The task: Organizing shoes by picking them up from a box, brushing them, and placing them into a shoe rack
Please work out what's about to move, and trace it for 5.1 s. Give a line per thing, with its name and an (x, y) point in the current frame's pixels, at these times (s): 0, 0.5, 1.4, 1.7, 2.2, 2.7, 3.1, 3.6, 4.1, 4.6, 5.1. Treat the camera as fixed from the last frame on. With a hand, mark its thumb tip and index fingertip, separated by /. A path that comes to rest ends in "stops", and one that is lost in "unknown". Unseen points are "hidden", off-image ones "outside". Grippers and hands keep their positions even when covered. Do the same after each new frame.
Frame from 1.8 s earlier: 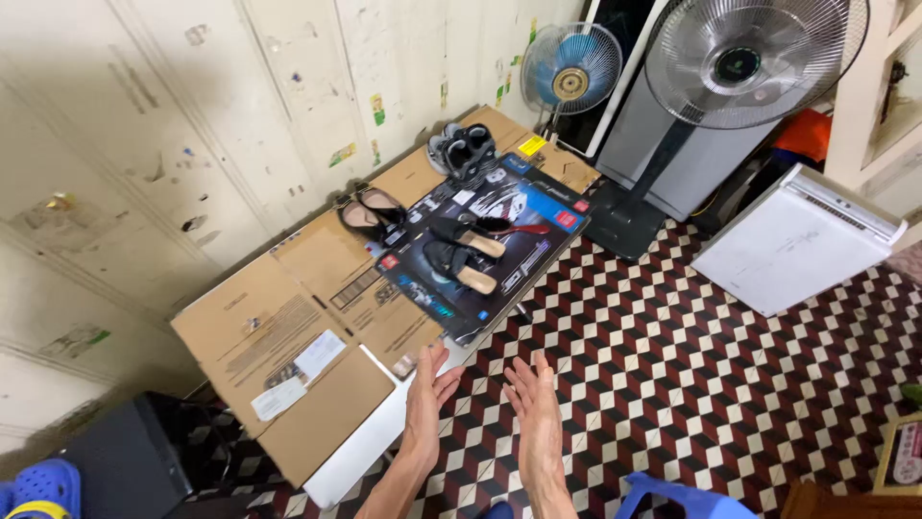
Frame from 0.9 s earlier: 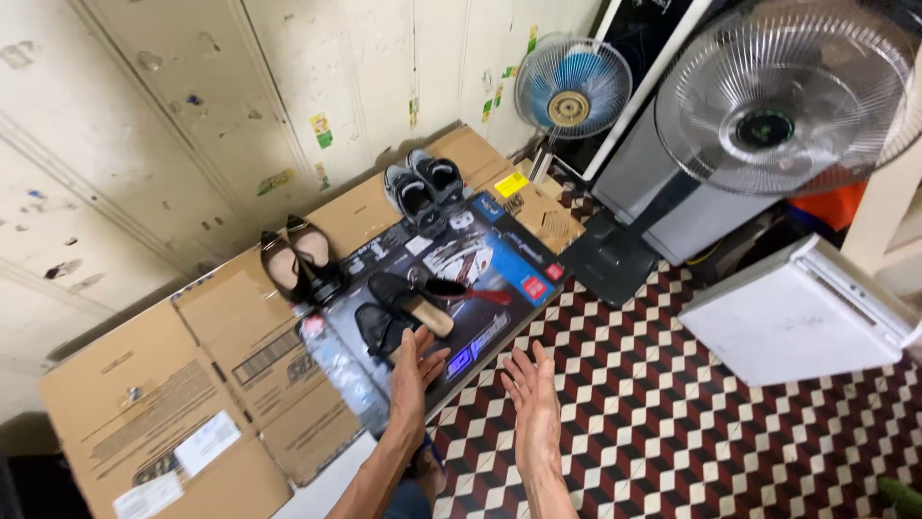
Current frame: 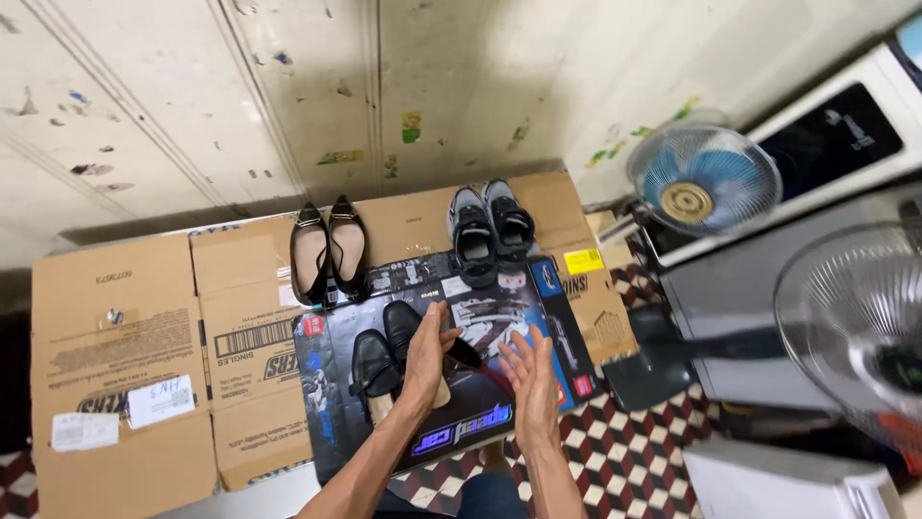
gray and black sneaker: (471, 234) (471, 234) (431, 264) (347, 350) outside outside outside outside outside outside outside
gray and black sneaker: (509, 218) (509, 218) (481, 243) (408, 296) (215, 458) outside outside outside outside outside outside
left hand: (431, 310)/(443, 303) (480, 271)/(466, 246) (466, 304)/(460, 306) (397, 393)/(387, 391) outside outside outside outside outside outside outside
right hand: (549, 343)/(531, 325) (488, 258)/(496, 231) (488, 288)/(489, 283) (428, 359)/(421, 343) outside outside outside outside outside outside outside

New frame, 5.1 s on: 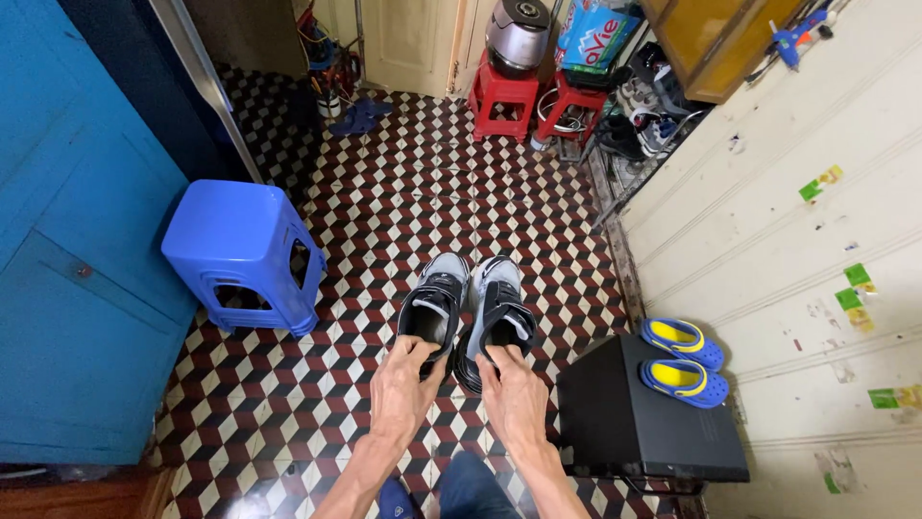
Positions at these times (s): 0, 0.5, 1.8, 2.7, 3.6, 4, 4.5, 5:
gray and black sneaker: (435, 306) (445, 187) (458, 10) outside outside outside outside (595, 23)
gray and black sneaker: (500, 313) (496, 206) (492, 40) (531, 11) (550, 4) (553, 1) (569, 19) (601, 60)
left hand: (444, 359)/(436, 349) (449, 252)/(442, 242) (457, 86)/(457, 79) (495, 49)/(497, 43) (520, 32)/(522, 30) (523, 30)/(527, 27) (539, 46)/(544, 41) (571, 69)/(574, 70)
right hand: (481, 360)/(484, 358) (480, 253)/(483, 250) (475, 85)/(477, 89) (509, 48)/(509, 53) (529, 33)/(527, 40) (530, 29)/(531, 35) (545, 45)/(545, 50) (577, 80)/(578, 86)

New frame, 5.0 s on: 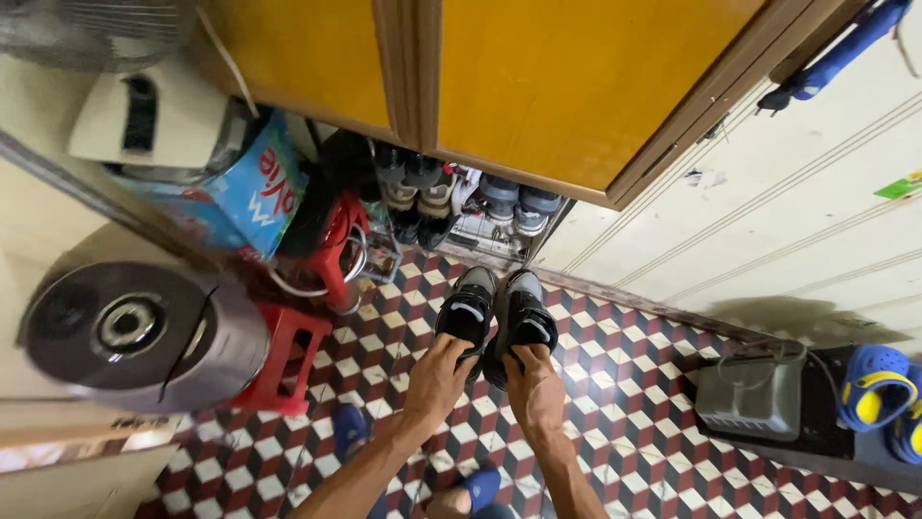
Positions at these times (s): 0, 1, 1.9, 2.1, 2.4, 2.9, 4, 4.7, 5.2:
gray and black sneaker: (467, 310) (477, 221) (482, 248) (482, 248) (482, 248) (482, 248) (482, 248) hidden hidden
gray and black sneaker: (526, 317) (513, 227) (508, 253) (508, 253) (508, 253) (508, 253) (508, 253) hidden hidden
left hand: (474, 358)/(472, 348) (482, 239)/(481, 233) (476, 256)/(477, 230) (472, 293)/(475, 266) (488, 322)/(481, 293) (561, 417)/(550, 364) outside outside outside
right hand: (507, 357)/(508, 354) (504, 243)/(506, 239) (496, 265)/(507, 244) (493, 292)/(507, 263) (507, 335)/(527, 308) (593, 465)/(634, 428) outside outside outside

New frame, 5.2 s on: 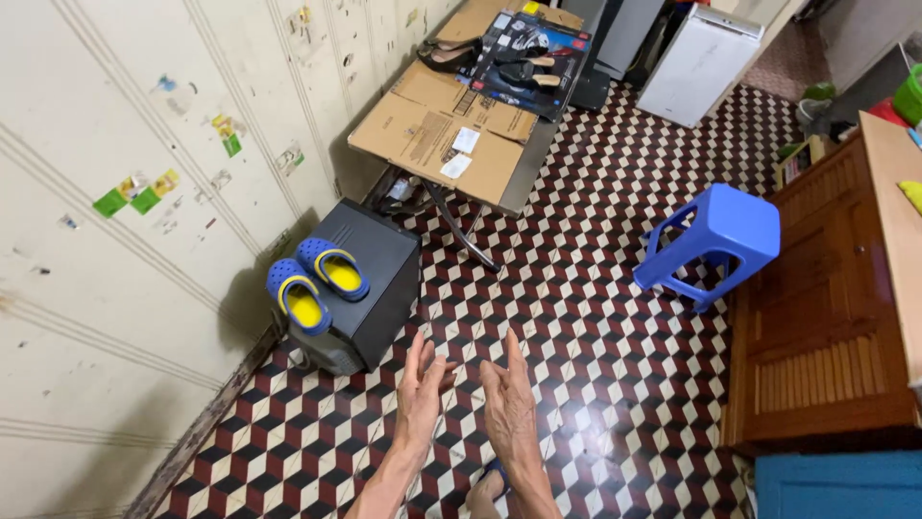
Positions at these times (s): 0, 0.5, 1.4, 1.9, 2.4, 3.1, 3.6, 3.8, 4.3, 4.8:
left hand: (440, 356)/(419, 331) (560, 263)/(528, 249) (596, 161)/(570, 157) (572, 108)/(553, 109) (550, 84)/(531, 89) (558, 29)/(535, 37) (534, 19)/(514, 25) (522, 8)/(503, 19) (497, 8)/(481, 18) (479, 11)/(462, 14)
right hand: (488, 366)/(513, 331) (597, 272)/(611, 246) (620, 164)/(627, 155) (592, 104)/(596, 103) (577, 59)/(578, 67) outside outside outside outside (487, 14)/(480, 7)

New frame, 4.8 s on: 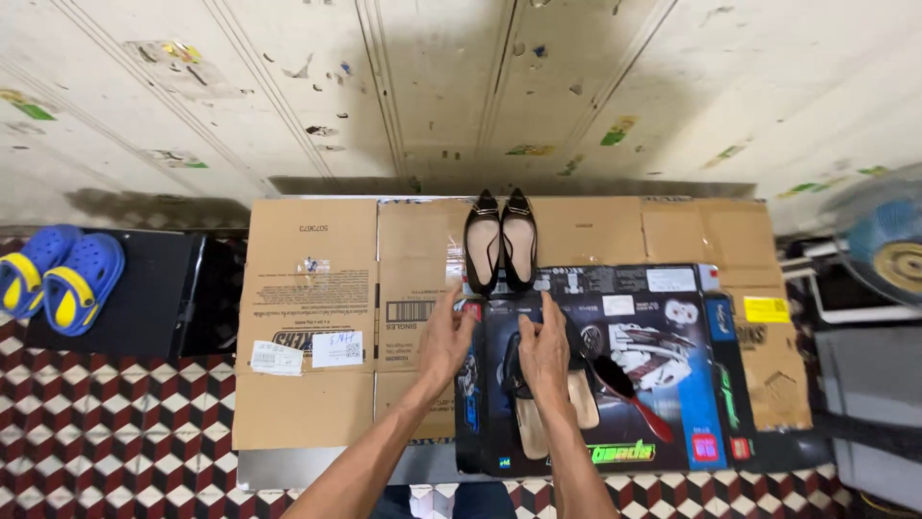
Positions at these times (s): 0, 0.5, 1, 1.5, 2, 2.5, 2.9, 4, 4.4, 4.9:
black high heel with buckle: (483, 242) (472, 241) (415, 265) (268, 405) outside outside outside outside outside outside
black high heel with buckle: (519, 239) (512, 236) (479, 248) (333, 351) (203, 479) outside outside outside outside outside
left hand: (474, 313)/(461, 282) (480, 290)/(473, 283) (439, 312)/(428, 296) (304, 459)/(298, 462) outside outside outside outside outside outside
right hand: (522, 320)/(545, 294) (499, 282)/(522, 276) (479, 309)/(492, 310) (343, 438)/(363, 429) outside outside outside outside outside outside

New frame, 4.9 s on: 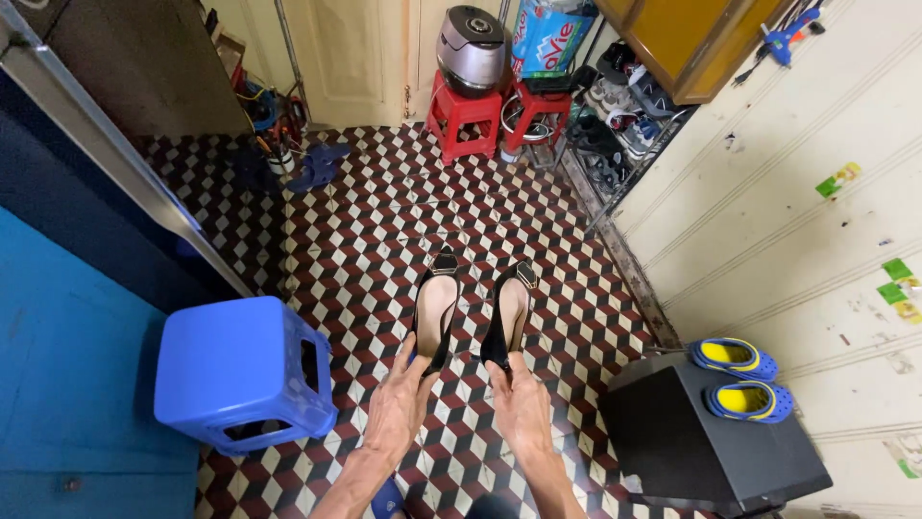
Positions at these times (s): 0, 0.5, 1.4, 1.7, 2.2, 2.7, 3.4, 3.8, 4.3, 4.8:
black high heel with buckle: (436, 307) (417, 230) (471, 127) (474, 111) (469, 71) (486, 54) (543, 52) (558, 59) (573, 78) (591, 111)
black high heel with buckle: (510, 313) (473, 234) (516, 129) (511, 118) (499, 83) (511, 69) (561, 59) (568, 61) (573, 86) (576, 120)
left hand: (437, 374)/(431, 364) (413, 285)/(409, 277) (460, 165)/(458, 157) (461, 140)/(461, 134) (449, 95)/(447, 90) (465, 72)/(464, 69) (521, 65)/(523, 62) (535, 70)/(536, 67) (558, 88)/(557, 85) (576, 125)/(577, 119)
right hand: (493, 365)/(504, 377) (453, 278)/(464, 287) (497, 155)/(501, 163) (490, 141)/(494, 149) (476, 102)/(479, 109) (487, 85)/(488, 89) (534, 71)/(535, 75) (540, 67)/(540, 73) (548, 94)/(550, 97) (555, 129)/(557, 132)

